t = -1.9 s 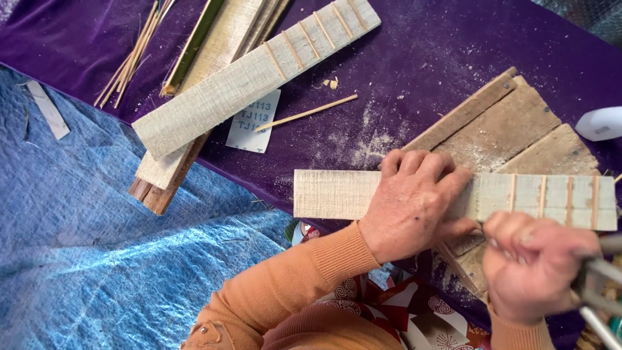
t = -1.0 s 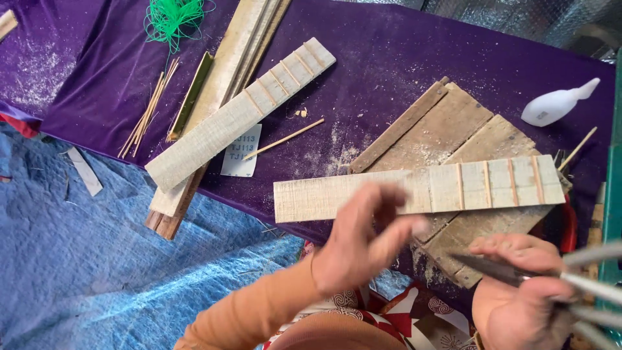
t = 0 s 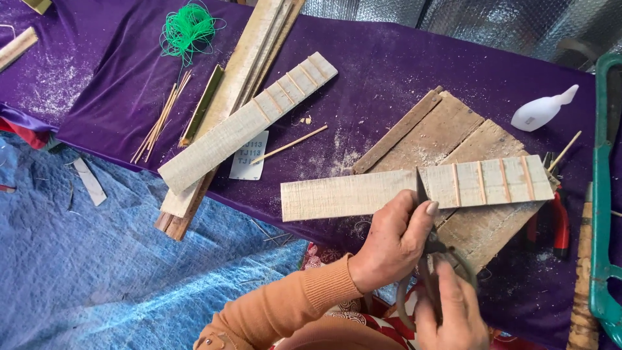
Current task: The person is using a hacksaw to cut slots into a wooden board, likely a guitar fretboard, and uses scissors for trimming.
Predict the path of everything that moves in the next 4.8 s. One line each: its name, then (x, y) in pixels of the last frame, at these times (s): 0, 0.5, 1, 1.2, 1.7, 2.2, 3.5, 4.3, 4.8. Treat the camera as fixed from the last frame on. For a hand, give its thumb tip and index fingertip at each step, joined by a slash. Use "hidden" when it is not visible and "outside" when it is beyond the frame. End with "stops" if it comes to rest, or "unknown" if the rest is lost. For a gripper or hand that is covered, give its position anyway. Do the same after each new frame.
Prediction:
large metal scissors: (430, 258) (444, 276) (447, 272) (449, 272) (452, 271) (456, 258) (530, 258) (540, 247) (540, 247)
teal hacksaw: (605, 190) (605, 190) (605, 190) (605, 190) (605, 190) (605, 190) (605, 190) outside (569, 172)
left hand: (433, 208)/(426, 220) (426, 211)/(408, 166) (424, 205)/(411, 170) (424, 204)/(412, 170) (426, 204)/(414, 167) (425, 203)/(411, 168) (421, 205)/(411, 169) (427, 217)/(417, 167) (428, 217)/(417, 170)
right hand: (424, 292)/(441, 262) (464, 308)/(443, 284) (474, 308)/(449, 284) (479, 310)/(453, 284) (479, 308)/(456, 282) (487, 294)/(461, 269) (523, 271)/(535, 255) outside unknown

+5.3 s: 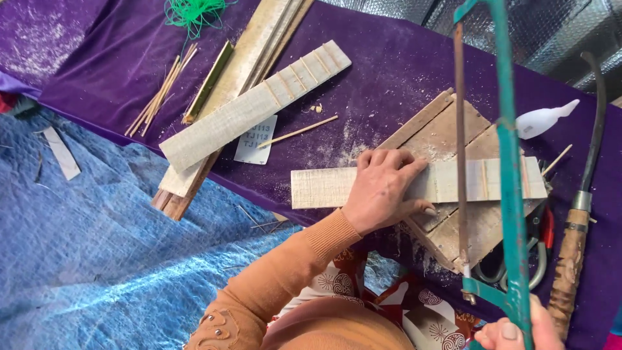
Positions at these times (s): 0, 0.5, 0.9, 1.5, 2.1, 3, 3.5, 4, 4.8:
teal hacksaw: (501, 165) (473, 169) (470, 172) (471, 168) (447, 153) (448, 156) (440, 138) (448, 126) (496, 135)
right hand: (494, 321)/(499, 302) (488, 315)/(505, 286) (487, 312)/(499, 286) (484, 309)/(500, 280) (459, 284)/(461, 255) (457, 284)/(464, 253) (452, 254)/(462, 222) (462, 245)/(477, 214) (514, 265)/(535, 231)

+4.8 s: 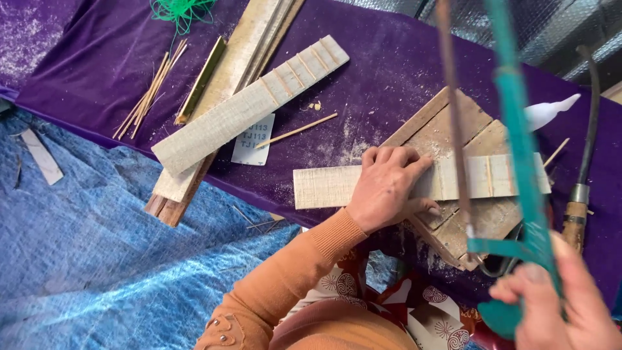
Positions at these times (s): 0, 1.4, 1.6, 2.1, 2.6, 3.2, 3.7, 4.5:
teal hacksaw: (505, 131) (496, 142) (497, 141) (500, 140) (498, 130) (499, 118) (503, 129) (502, 144)
right hand: (528, 264)/(547, 229) (530, 270)/(548, 243) (536, 267)/(549, 237) (528, 260)/(541, 231) (527, 244)/(543, 216) (534, 228)/(538, 203) (536, 239)/(542, 214) (541, 257)/(549, 228)

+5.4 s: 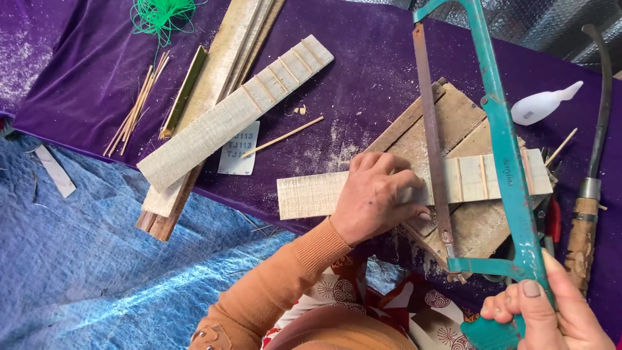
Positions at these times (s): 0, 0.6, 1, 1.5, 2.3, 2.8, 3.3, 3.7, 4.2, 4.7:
teal hacksaw: (491, 146) (484, 129) (487, 125) (493, 123) (491, 127) (493, 128) (500, 140) (492, 130) (501, 134) (501, 149)
right hand: (528, 283)/(537, 247) (519, 256)/(533, 222) (523, 252)/(534, 222) (525, 245)/(534, 217) (532, 244)/(529, 220) (537, 246)/(538, 216) (542, 262)/(539, 236) (533, 255)/(528, 230) (532, 259)/(537, 233) (531, 277)/(535, 253)

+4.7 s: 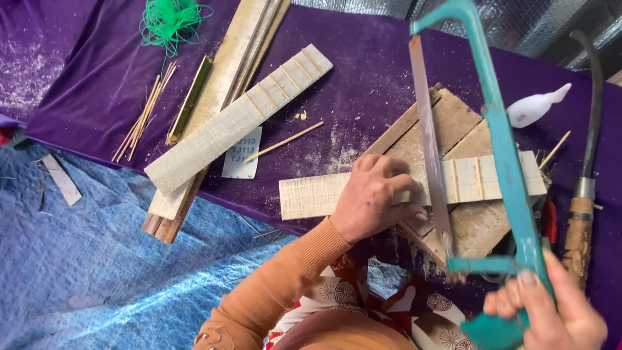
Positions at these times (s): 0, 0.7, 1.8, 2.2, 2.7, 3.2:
teal hacksaw: (494, 151) (553, 165) (460, 172) (461, 173) (434, 180) (408, 172)
left hand: (422, 213)/(416, 198) (433, 216)/(420, 164) (423, 210)/(408, 164) (420, 208)/(405, 167) stops
right hand: (525, 274)/(529, 251) (553, 318)/(538, 289) (485, 323)/(504, 286) (489, 324)/(511, 291) (459, 323)/(477, 283) (430, 301)/(440, 269)

